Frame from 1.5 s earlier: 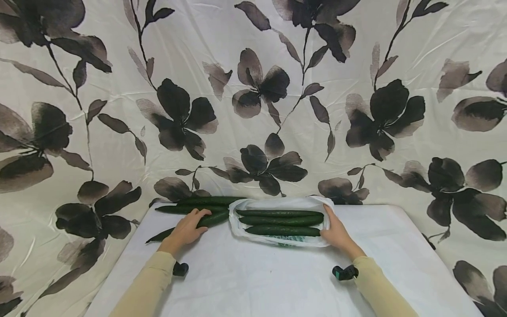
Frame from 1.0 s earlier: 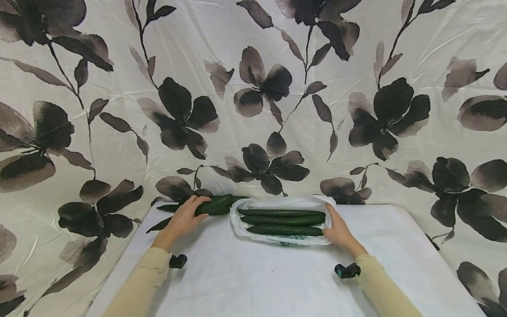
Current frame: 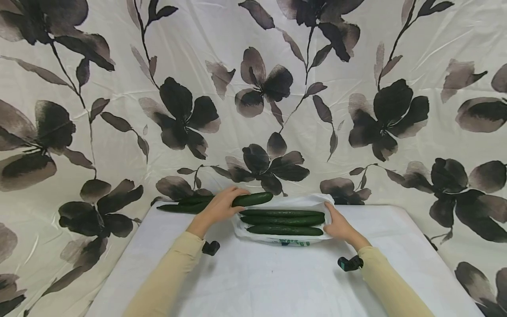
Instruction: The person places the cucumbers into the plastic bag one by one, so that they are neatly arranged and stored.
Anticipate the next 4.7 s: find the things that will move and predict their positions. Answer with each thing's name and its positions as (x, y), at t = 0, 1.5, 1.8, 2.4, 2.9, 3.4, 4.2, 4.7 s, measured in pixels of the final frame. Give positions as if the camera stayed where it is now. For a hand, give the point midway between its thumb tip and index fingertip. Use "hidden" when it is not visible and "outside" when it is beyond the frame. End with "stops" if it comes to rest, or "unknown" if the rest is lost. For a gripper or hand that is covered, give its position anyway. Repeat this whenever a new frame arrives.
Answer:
dark green cucumber: (231, 203) (267, 205) (271, 207) (278, 210) (278, 212) stops
left hand: (241, 201) (275, 206) (279, 207) (286, 210) (286, 213) (286, 213) (280, 210) (266, 210)

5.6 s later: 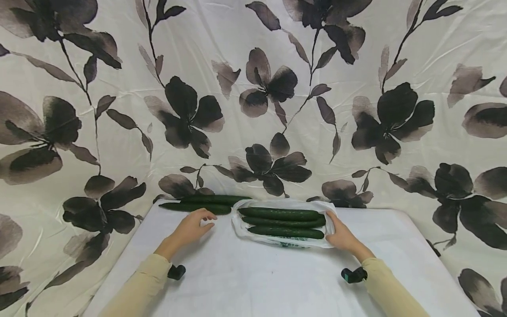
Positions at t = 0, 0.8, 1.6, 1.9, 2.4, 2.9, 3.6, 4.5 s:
dark green cucumber: (195, 207) (195, 207) (196, 208) (195, 210) (193, 216) (188, 222) (194, 220) (228, 217)
left hand: (209, 220) (183, 208) (194, 205) (195, 208) (195, 214) (194, 218) (199, 218) (232, 216)

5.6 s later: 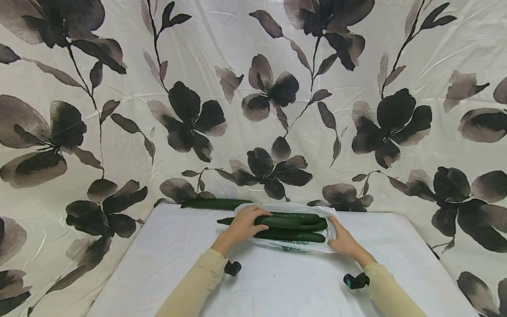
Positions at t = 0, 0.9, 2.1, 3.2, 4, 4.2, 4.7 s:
dark green cucumber: (261, 221) (281, 221) (283, 226) stops
left hand: (263, 220) (285, 219) (286, 224) (284, 225) (267, 217) (257, 211) (236, 202)

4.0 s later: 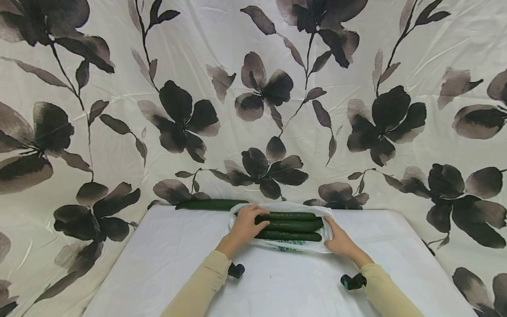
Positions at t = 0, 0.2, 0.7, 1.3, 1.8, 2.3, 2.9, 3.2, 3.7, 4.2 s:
dark green cucumber with curved tip: (212, 204) (212, 204) (212, 204) (211, 204) (211, 205) (210, 212) (207, 219) (205, 220) (201, 218) (206, 209)
left hand: (262, 217) (252, 211) (231, 202) (221, 202) (218, 204) (215, 208) (215, 214) (213, 214) (208, 212) (213, 204)

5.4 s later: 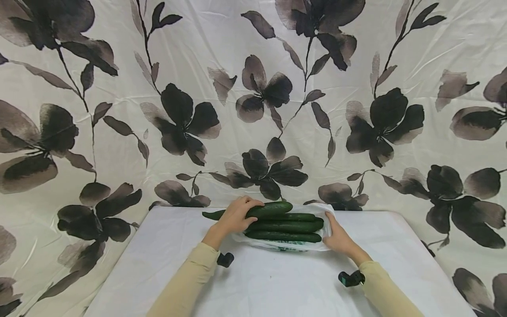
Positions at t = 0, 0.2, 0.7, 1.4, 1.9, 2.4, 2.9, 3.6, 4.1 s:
dark green cucumber with curved tip: (248, 212) (253, 212) (266, 213) (276, 215) stops
left hand: (254, 211) (259, 212) (270, 213) (280, 215) (282, 216) (281, 216) (279, 217) (269, 214) (252, 214)

